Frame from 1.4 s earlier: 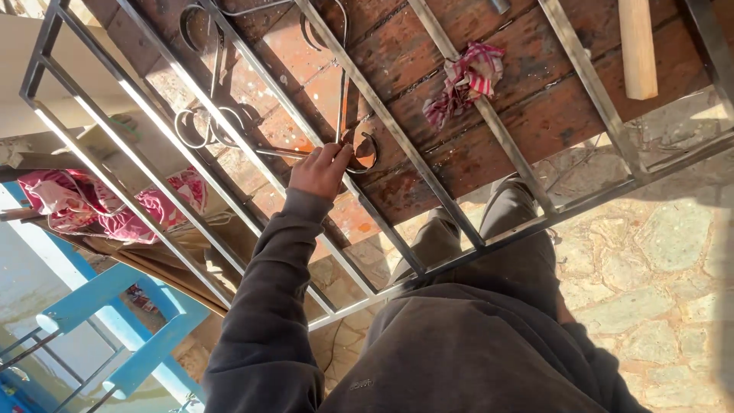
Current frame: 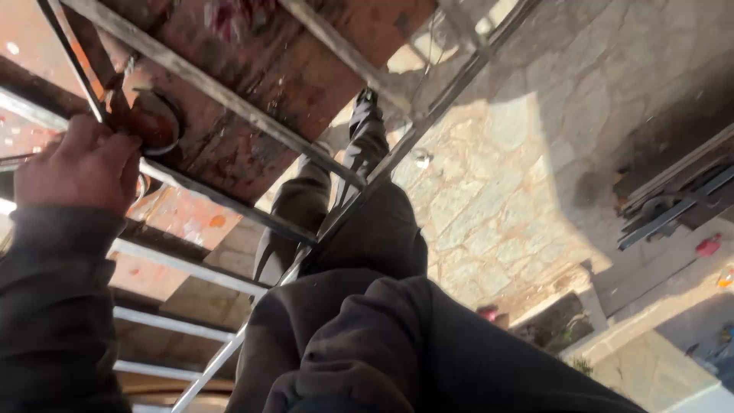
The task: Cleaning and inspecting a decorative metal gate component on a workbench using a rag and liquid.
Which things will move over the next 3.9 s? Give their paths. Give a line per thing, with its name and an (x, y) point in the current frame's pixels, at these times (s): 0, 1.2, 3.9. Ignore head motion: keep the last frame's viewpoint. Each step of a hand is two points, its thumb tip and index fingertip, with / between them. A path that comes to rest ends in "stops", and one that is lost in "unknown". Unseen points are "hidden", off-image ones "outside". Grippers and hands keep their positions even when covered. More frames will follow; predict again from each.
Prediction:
left hand: (122, 152)/(121, 147) (159, 134)/(156, 126) (126, 132)/(127, 110)
right hand: (244, 355)/(208, 327) (376, 102)/(379, 64) (388, 118)/(393, 70)

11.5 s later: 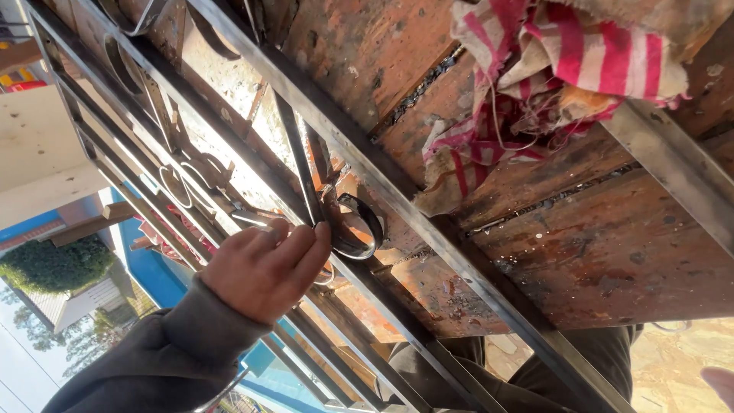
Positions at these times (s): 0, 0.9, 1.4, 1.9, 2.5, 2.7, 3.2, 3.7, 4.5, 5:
left hand: (307, 261)/(323, 225) (304, 250)/(303, 236) (308, 257)/(311, 238) (287, 249)/(297, 226) (292, 248)/(306, 227) (327, 267)/(329, 256) (316, 263)/(319, 249) (321, 266)/(326, 254) (294, 256)/(306, 235) (314, 263)/(319, 246)

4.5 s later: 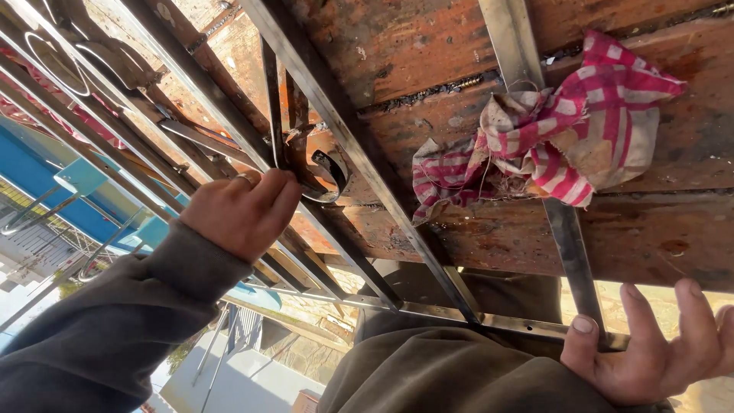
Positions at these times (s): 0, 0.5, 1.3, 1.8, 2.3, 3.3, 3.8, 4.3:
left hand: (276, 204)/(287, 185) (299, 214)/(303, 199) (271, 184)/(283, 170) (278, 188)/(290, 171) (261, 173)/(288, 159) (259, 172)/(284, 156) (270, 179)/(297, 159) (276, 176)/(298, 161)
right hand: (587, 322)/(622, 295) (587, 321)/(622, 296) (589, 318)/(623, 295) (582, 314)/(616, 289) (603, 262)/(614, 239) (586, 312)/(688, 302) (589, 302)/(690, 300) (589, 300)/(688, 301)

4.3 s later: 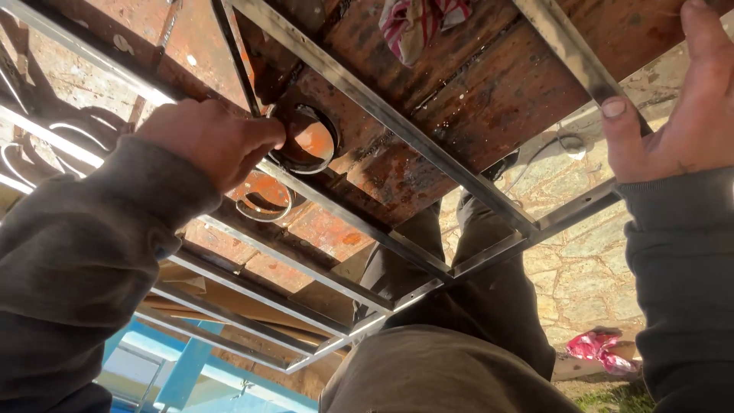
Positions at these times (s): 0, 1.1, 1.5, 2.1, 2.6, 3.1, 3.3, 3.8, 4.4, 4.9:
pink and white checkered rag: (421, 21) (421, 21) (421, 21) (421, 21) (421, 21) (421, 21) (421, 21) outside (287, 124) (267, 103)
left hand: (259, 142)/(275, 124) (260, 165)/(272, 149) (284, 168)/(290, 154) (253, 172)/(268, 155) (255, 176)/(270, 154) (251, 177)/(264, 154) (250, 203)/(253, 176) (333, 268)/(274, 255) (321, 265)/(261, 261) (306, 275)/(261, 267)
right hand: (612, 111)/(698, 31) (594, 115)/(651, 53) (585, 122)/(652, 43) (579, 126)/(655, 42) (590, 121)/(656, 35) (583, 118)/(648, 39) (608, 106)/(673, 35) (396, 35)/(363, 8) (253, 171)/(229, 151) (233, 118)/(224, 127)

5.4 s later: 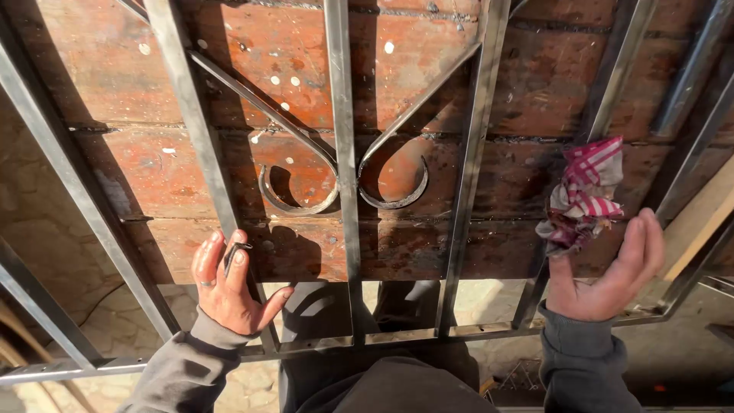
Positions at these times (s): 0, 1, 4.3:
pink and white checkered rag: (585, 195) (506, 205) (506, 205)
left hand: (287, 287)/(245, 250) (294, 275)/(262, 247) (387, 168)/(390, 166)
right hand: (556, 249)/(623, 228) (522, 283)/(531, 266) (489, 196)/(497, 164)

